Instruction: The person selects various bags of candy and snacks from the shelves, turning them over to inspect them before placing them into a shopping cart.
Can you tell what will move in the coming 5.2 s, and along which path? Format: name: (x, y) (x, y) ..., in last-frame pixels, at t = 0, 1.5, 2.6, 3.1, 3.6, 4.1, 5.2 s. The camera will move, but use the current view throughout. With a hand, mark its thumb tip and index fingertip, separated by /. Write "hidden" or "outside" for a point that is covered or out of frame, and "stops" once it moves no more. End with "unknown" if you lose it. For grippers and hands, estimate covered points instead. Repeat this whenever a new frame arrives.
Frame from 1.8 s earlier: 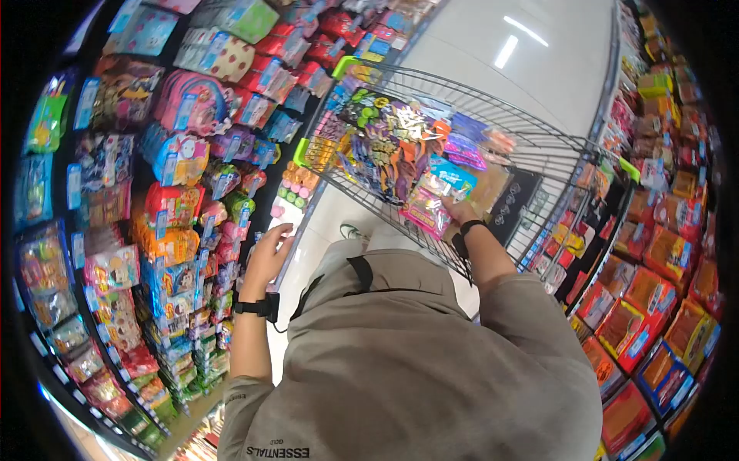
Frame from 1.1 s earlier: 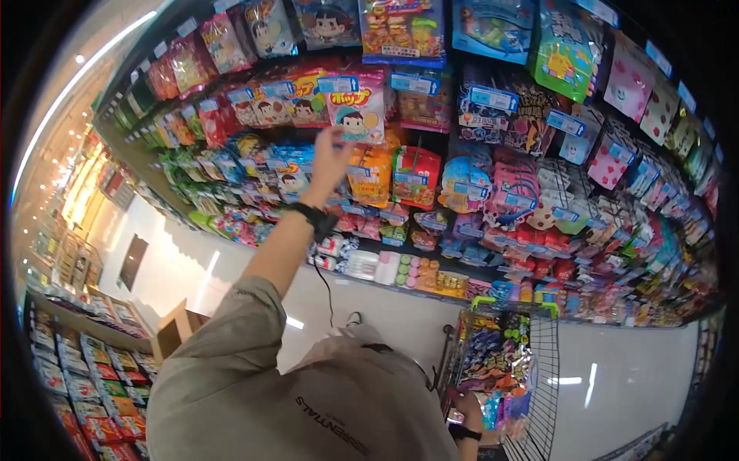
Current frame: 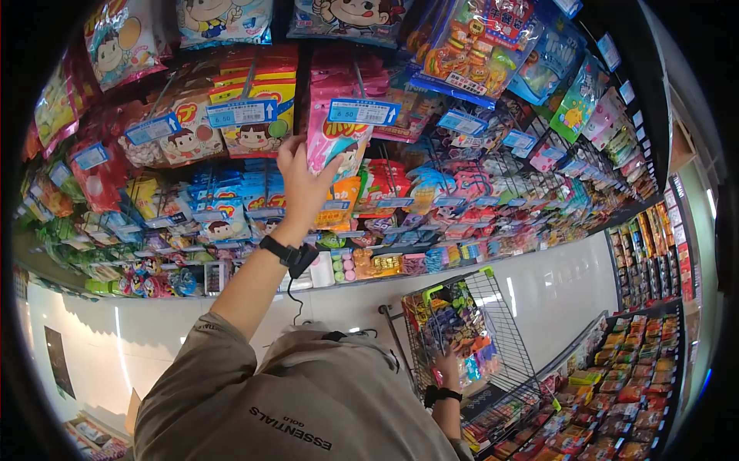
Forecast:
large pink Pop candy bag: (339, 133) (532, 274) (514, 263) (515, 284) (490, 305) (478, 273) (424, 195)
pink Pop candy bag: hidden (345, 124) (357, 148) (362, 241) (383, 244) (416, 271) (321, 186)
left hand: (339, 158)/(315, 136) (333, 162)/(315, 144) (338, 163)/(334, 141) (364, 230)/(389, 232) (387, 247)/(405, 261) (399, 267)/(402, 254) (311, 207)/(304, 183)
right hand: (435, 349)/(447, 346) (515, 275)/(507, 246) (498, 270)/(485, 242) (496, 291)/(484, 262) (502, 312)/(489, 293) (470, 306)/(473, 297) (436, 217)/(439, 206)

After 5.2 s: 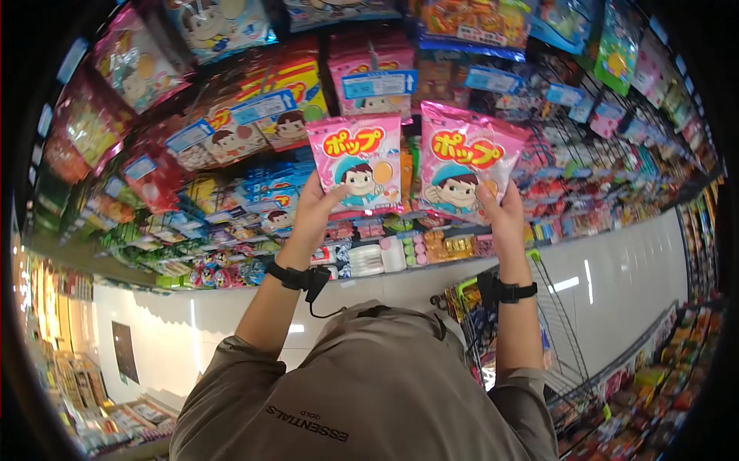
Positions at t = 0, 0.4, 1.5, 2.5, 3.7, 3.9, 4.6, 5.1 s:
large pink Pop candy bag: (466, 164) (475, 210) (491, 234) (130, 89) (139, 79) stops
pink Pop candy bag: (357, 165) (339, 305) (389, 365) (94, 331) (96, 284) (69, 266) (263, 295) (630, 324)
left hand: (347, 186)/(340, 164) (320, 292)/(311, 269) (344, 338)/(340, 319) (146, 318)/(146, 315) (168, 295)/(164, 268) (174, 281)/(174, 249) (329, 293)/(328, 261) (448, 339)/(462, 310)
right hand: (482, 187)/(486, 175) (494, 231)/(493, 217) (531, 260)/(519, 242) (107, 70)/(118, 51) (129, 96)/(134, 62) (184, 230)/(190, 194) (380, 286)/(390, 261) (590, 297)/(585, 293)

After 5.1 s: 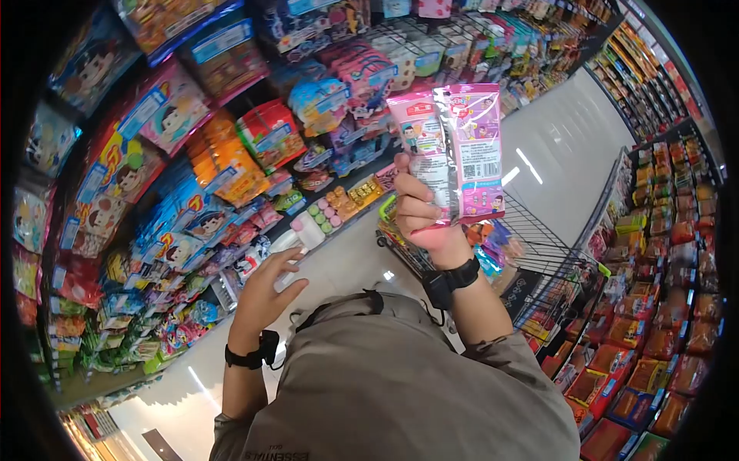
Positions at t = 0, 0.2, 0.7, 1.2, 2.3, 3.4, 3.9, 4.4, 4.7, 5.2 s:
pink Pop candy bag: (451, 156) (481, 163) (517, 211) (512, 245) (506, 247) stops
pink Pop candy bag: (171, 109) (171, 109) (171, 109) (171, 109) (176, 104) (414, 189) (442, 181) (529, 181) (526, 175) (406, 186)
left hand: (306, 286)/(301, 251) (318, 275)/(314, 247) (334, 250)/(325, 208) (349, 241)/(339, 199) (178, 125)/(169, 129) (401, 251)/(388, 219) (371, 215)/(392, 211) (322, 209)/(367, 210) (330, 193)/(367, 204) (398, 218)/(378, 189)
right hand: (432, 163)/(406, 161) (476, 163)/(449, 154) (522, 221)/(525, 216) (521, 257)/(520, 265) (445, 271)/(449, 273) (437, 228)/(429, 201) (466, 203)/(446, 179) (502, 196)/(492, 204) (501, 189)/(490, 201) (433, 206)/(429, 197)

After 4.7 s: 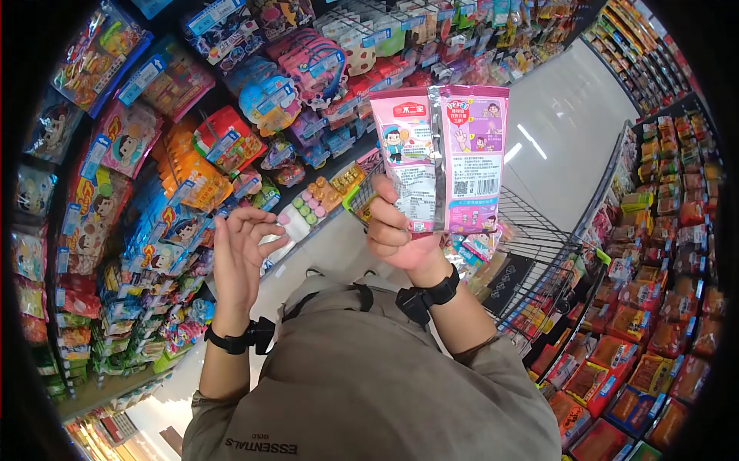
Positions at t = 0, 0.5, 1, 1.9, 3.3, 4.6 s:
pink Pop candy bag: (440, 160) (295, 192) (347, 201) (480, 228) (473, 237) (473, 237)
pink Pop candy bag: (127, 138) (127, 138) (127, 138) (127, 138) (120, 149) (133, 185)
left hand: (216, 214)/(260, 217) (302, 225)/(288, 194) (318, 244)/(302, 209) (250, 223)/(250, 205) (121, 154)/(120, 150) (124, 208)/(133, 198)
right hand: (413, 182)/(397, 199) (343, 207)/(344, 196) (359, 230)/(361, 205) (464, 255)/(480, 250) (408, 273)/(414, 271) (411, 271)/(417, 267)

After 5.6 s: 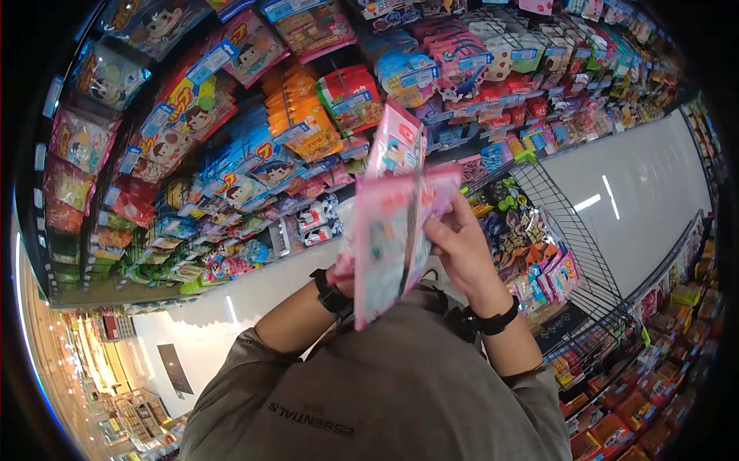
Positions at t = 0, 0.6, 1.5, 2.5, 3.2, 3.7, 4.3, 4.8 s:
pink Pop candy bag: (393, 150) (346, 216) (470, 215) (575, 284) (427, 317) stops
pink Pop candy bag: (398, 240) (491, 211) (492, 211) (567, 288) hidden hidden hidden hidden
left hand: (389, 211)/(419, 209) (360, 202)/(379, 245) (424, 197)/(426, 187) (376, 203)/(374, 200) (262, 297)/(260, 295) (212, 208)/(205, 201) (187, 145)/(178, 131) (191, 130)/(189, 124)
right hand: (420, 225)/(424, 188) (540, 199)/(523, 177) (504, 200)/(498, 184) (556, 301)/(559, 296) (481, 290)/(494, 274) (470, 268)/(474, 274) (400, 277)/(412, 285) (380, 281)/(390, 283)

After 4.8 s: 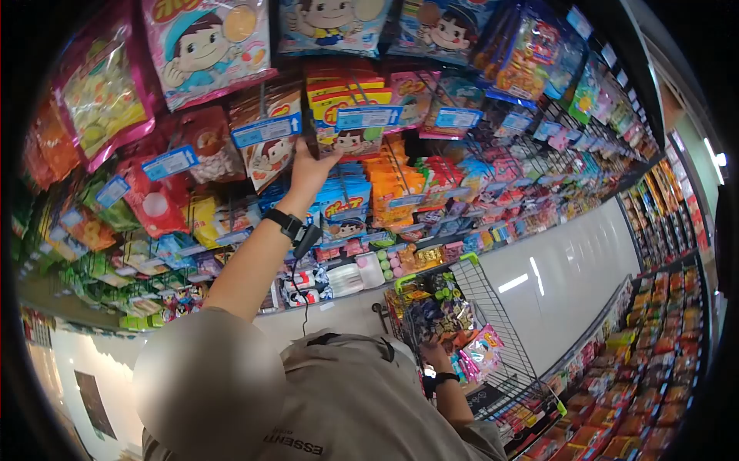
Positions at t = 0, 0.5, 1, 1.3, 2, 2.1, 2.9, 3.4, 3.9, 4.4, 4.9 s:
yellow Pop candy bag: (349, 122) (346, 124) (352, 137) (365, 135) (352, 135) (353, 134) (411, 231) (416, 259) (522, 263) (506, 270) (487, 258)
yellow Pop candy bag: hidden hidden hidden hidden hidden hidden hidden (371, 240) (355, 255) (307, 248) (320, 235)
left hand: (340, 149)/(322, 138) (340, 148)/(332, 129) (344, 149)/(334, 133) (355, 151)/(344, 139) (358, 145)/(350, 137) (355, 142)/(348, 133) (412, 246)/(405, 235) (393, 272)/(384, 251) (344, 260)/(347, 251) (335, 249)/(342, 266) (352, 239)/(352, 257)
right hand: (419, 343)/(422, 346) (420, 326)/(416, 325) (414, 318)/(408, 315) (430, 303)/(424, 302) (449, 283)/(443, 282) (450, 285)/(444, 284) (450, 275)/(447, 255) (426, 272)/(429, 259) (509, 254)/(485, 246) (494, 263)/(468, 260) (474, 250)/(446, 251)

